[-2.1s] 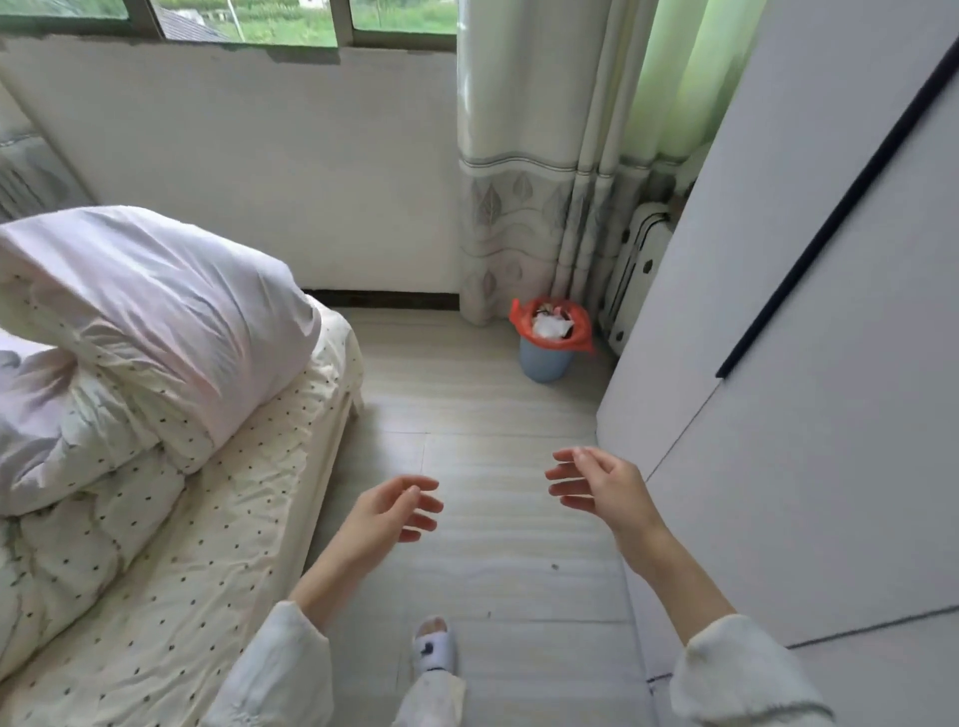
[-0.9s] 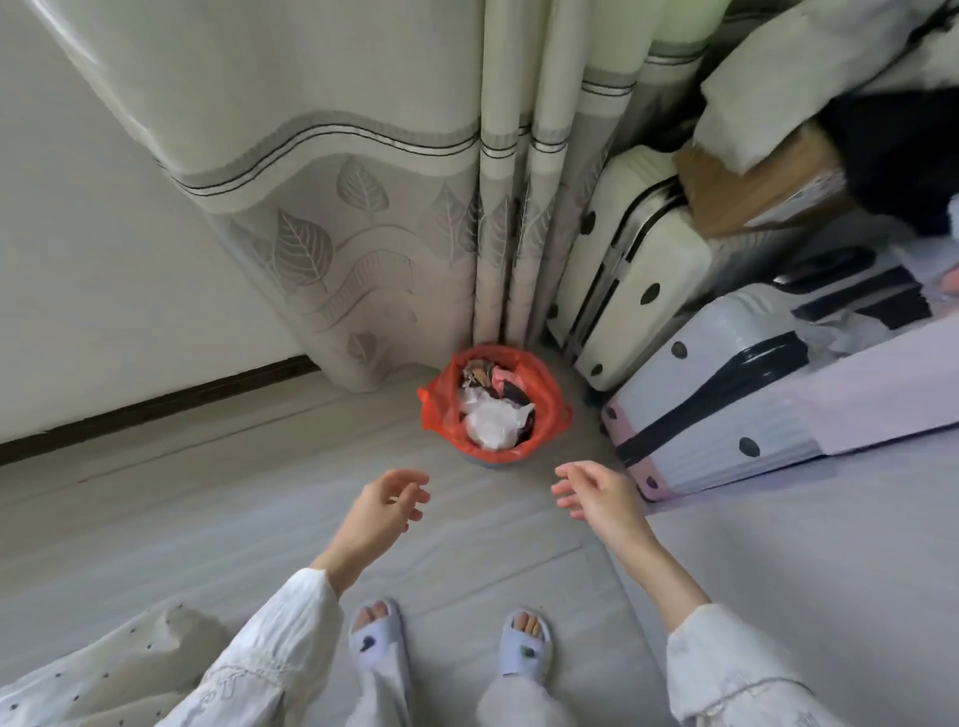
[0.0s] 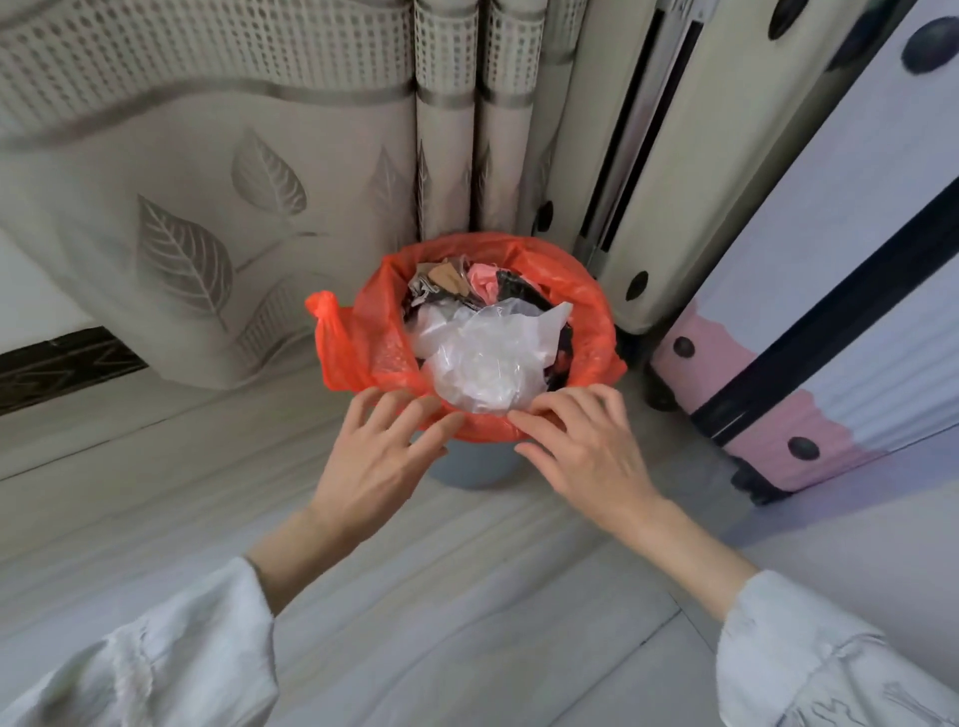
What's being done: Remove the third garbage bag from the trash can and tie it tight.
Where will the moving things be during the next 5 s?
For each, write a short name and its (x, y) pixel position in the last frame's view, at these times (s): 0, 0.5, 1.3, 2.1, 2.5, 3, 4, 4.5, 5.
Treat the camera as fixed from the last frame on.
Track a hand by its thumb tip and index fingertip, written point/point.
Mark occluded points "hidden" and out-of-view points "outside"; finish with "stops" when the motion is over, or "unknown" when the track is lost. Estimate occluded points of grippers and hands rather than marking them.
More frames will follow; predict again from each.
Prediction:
red plastic garbage bag: (479, 339) (478, 342) (481, 338) (484, 331) (494, 329) (498, 334) (500, 308) (488, 328) (480, 343)
left hand: (440, 438)/(452, 409) (429, 382)/(448, 380) (454, 415)/(461, 407) (411, 387)/(418, 362) (375, 330)/(392, 315) (375, 292)/(331, 219) (380, 8)/outside (464, 205)/(373, 132) (335, 200)/(361, 212)
right hand: (520, 439)/(519, 415) (532, 384)/(527, 400) (527, 432)/(527, 409) (590, 389)/(583, 367) (628, 324)/(609, 310) (657, 328)/(647, 342) outside (515, 197)/(575, 126) (529, 230)/(519, 222)

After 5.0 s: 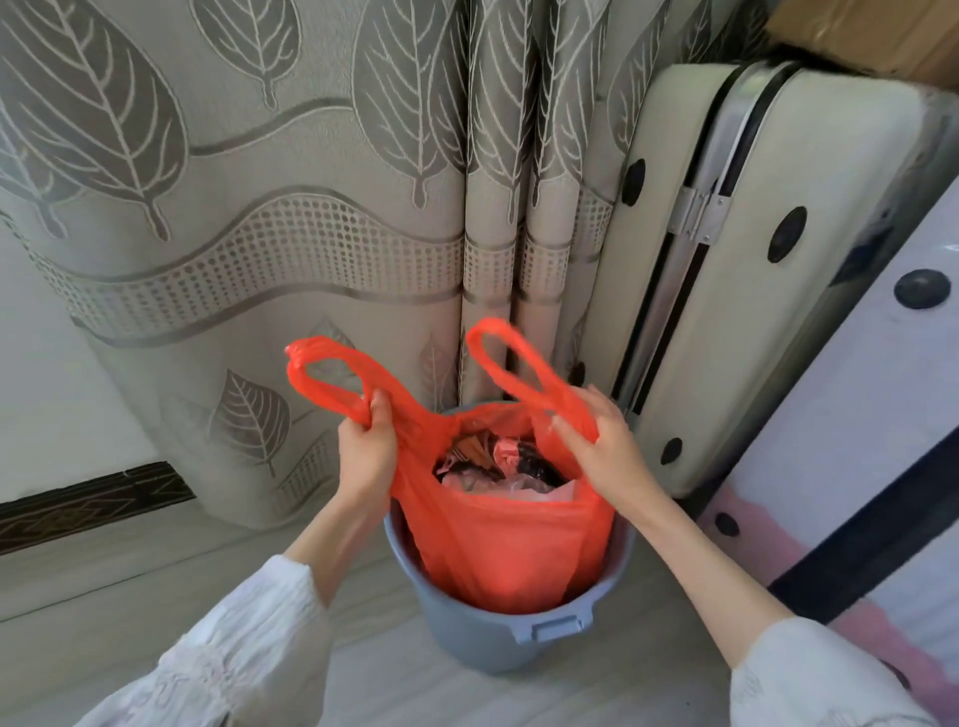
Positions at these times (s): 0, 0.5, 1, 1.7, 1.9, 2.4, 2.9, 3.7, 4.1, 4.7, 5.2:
red plastic garbage bag: (503, 510) (505, 518) (530, 467) (76, 482) (20, 695) outside outside outside outside outside outside
left hand: (379, 383)/(400, 395) (419, 406)/(450, 423) (412, 296)/(429, 316) outside outside (48, 666)/(32, 645) (14, 687)/(89, 675) (136, 621)/(122, 653) (201, 652)/(213, 665) (189, 682)/(180, 722) (184, 639)/(208, 621)
right hand: (552, 414)/(544, 403) (603, 377)/(582, 405) (662, 260)/(627, 289) (197, 13)/(123, 83) (120, 331)/(106, 373) (292, 548)/(258, 569) (254, 574)/(231, 613) (288, 582)/(266, 621) (219, 589)/(223, 633) (279, 563)/(226, 620) (214, 582)/(222, 611)

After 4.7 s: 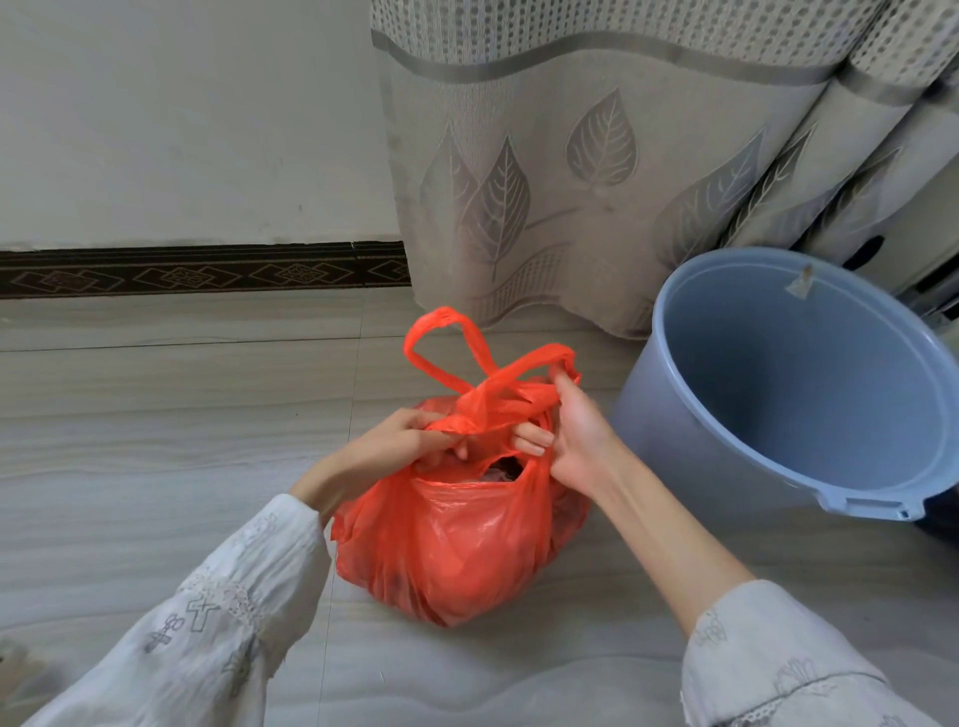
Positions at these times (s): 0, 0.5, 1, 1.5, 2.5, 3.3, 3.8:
red plastic garbage bag: (462, 510) (466, 511) (463, 515) (457, 511) (459, 483) (472, 490) (483, 499)
left hand: (465, 429)/(467, 456) (473, 393)/(488, 385) (480, 434)/(484, 450) (502, 431)/(486, 444) (375, 337)/(346, 286) (324, 380)/(304, 381) (420, 409)/(404, 440)
right hand: (544, 357)/(506, 390) (500, 352)/(501, 381) (548, 352)/(522, 380) (485, 384)/(496, 417) (561, 331)/(564, 329) (566, 410)/(567, 440) (535, 411)/(525, 413)

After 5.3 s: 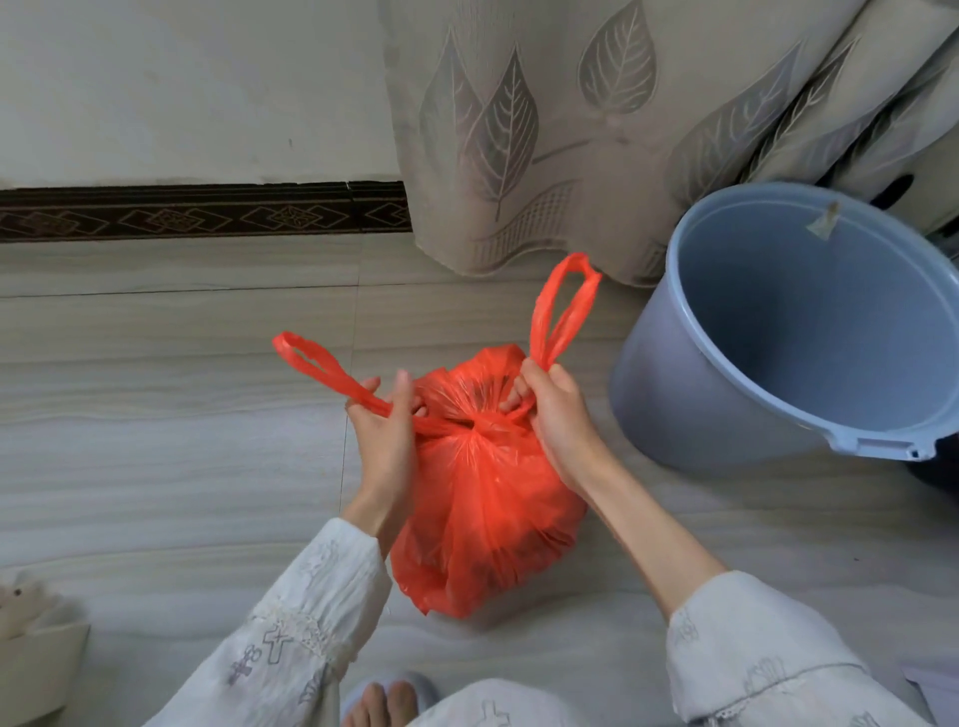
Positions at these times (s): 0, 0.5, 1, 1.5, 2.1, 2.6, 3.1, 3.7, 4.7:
left hand: (399, 370)/(385, 374) (381, 349)/(399, 369) (399, 317)/(411, 338) (446, 270)/(470, 286) (469, 377)/(452, 399) (465, 390)/(477, 408) (504, 421)/(510, 410) (508, 416)/(501, 424) (500, 413)/(497, 398)
right hand: (515, 363)/(511, 383) (547, 348)/(543, 383) (487, 408)/(505, 410) (463, 386)/(469, 411) (499, 363)/(491, 390) (487, 413)/(494, 415) (509, 425)/(510, 414) (523, 398)/(506, 391) (511, 408)/(507, 385)

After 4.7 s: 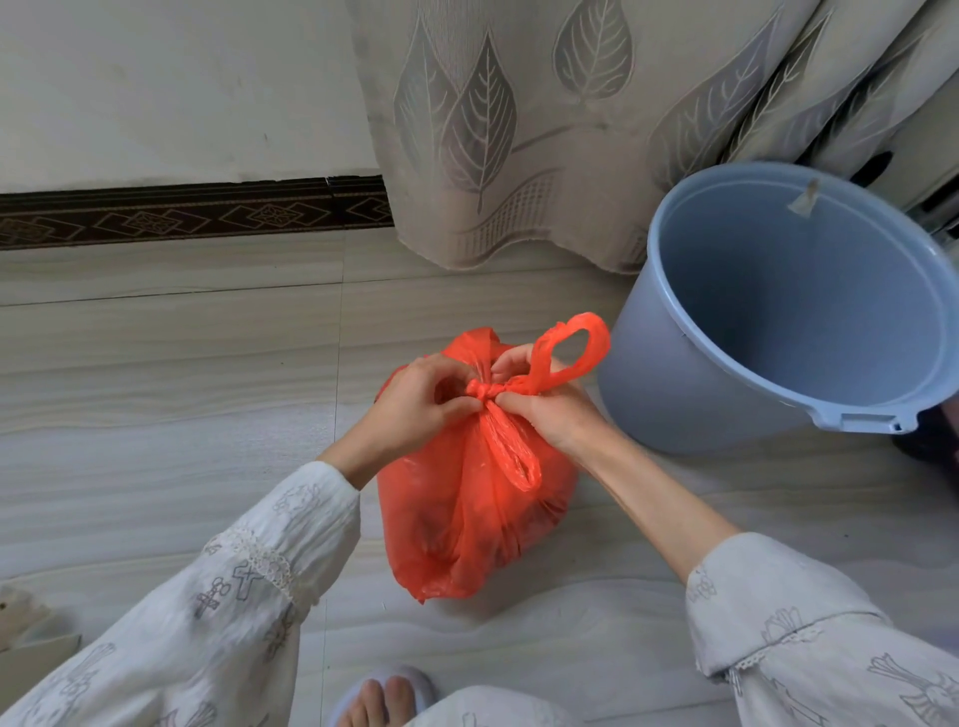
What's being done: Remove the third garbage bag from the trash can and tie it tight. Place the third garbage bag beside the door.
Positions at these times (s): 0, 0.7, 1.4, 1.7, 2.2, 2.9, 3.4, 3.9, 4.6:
red plastic garbage bag: (475, 468) (489, 459) (478, 453) (615, 435) hidden hidden hidden hidden hidden
left hand: (486, 404)/(482, 389) (468, 405)/(459, 419) (434, 470)/(444, 424) (372, 343)/(425, 328) unknown
right hand: (497, 399)/(492, 375) (531, 383)/(536, 381) (497, 403)/(500, 402) (626, 330)/(633, 349) unknown

